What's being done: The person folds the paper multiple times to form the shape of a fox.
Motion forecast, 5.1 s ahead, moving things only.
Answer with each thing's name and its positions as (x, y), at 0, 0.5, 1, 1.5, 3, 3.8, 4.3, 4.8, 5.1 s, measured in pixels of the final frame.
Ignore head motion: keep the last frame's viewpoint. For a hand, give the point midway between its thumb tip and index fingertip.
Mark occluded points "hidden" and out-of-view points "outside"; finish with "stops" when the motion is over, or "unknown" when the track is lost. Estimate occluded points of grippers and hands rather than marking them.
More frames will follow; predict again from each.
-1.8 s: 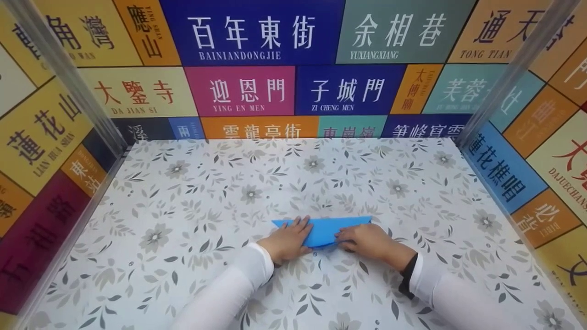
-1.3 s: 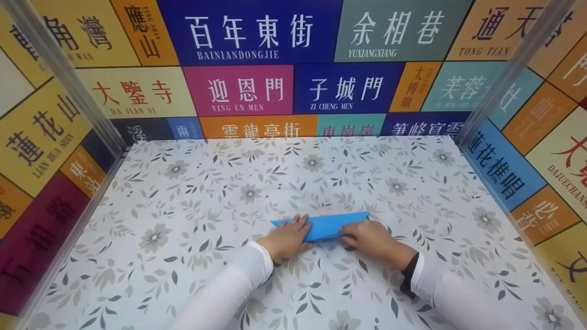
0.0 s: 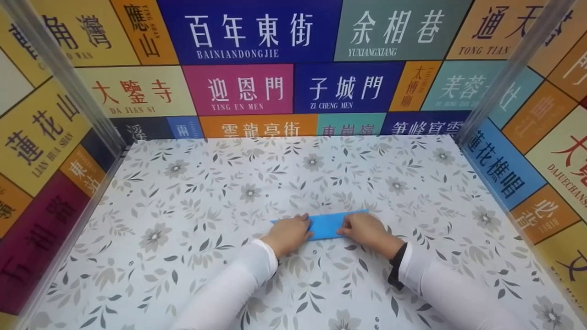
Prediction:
left hand: (318, 223) (317, 222) (323, 222) (325, 227) (329, 230) (329, 231) (328, 229) (329, 220) unknown
right hand: (347, 228) (346, 227) (346, 228) (347, 226) (346, 223) (328, 216) stops

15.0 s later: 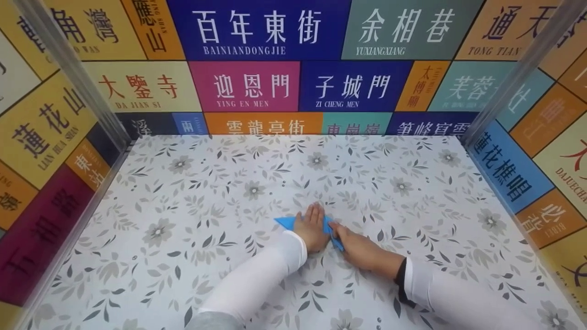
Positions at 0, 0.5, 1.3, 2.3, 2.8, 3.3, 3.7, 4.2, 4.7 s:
left hand: (332, 216) (337, 227) (338, 230) unknown

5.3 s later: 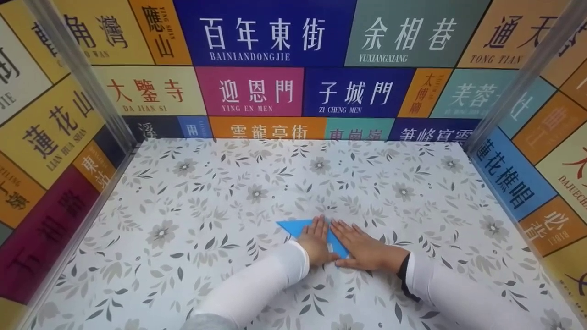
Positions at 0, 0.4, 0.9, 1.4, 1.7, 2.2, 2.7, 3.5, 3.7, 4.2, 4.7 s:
blue origami paper: (333, 238) (333, 240) (332, 239) (322, 233) (322, 233) (324, 233) (323, 233) (321, 232) (322, 232) (327, 235) (334, 243)
left hand: (340, 235) (340, 234) (339, 230) (316, 206) (317, 217) (320, 222) (319, 222) (314, 213) (316, 207) (324, 222) (333, 232)

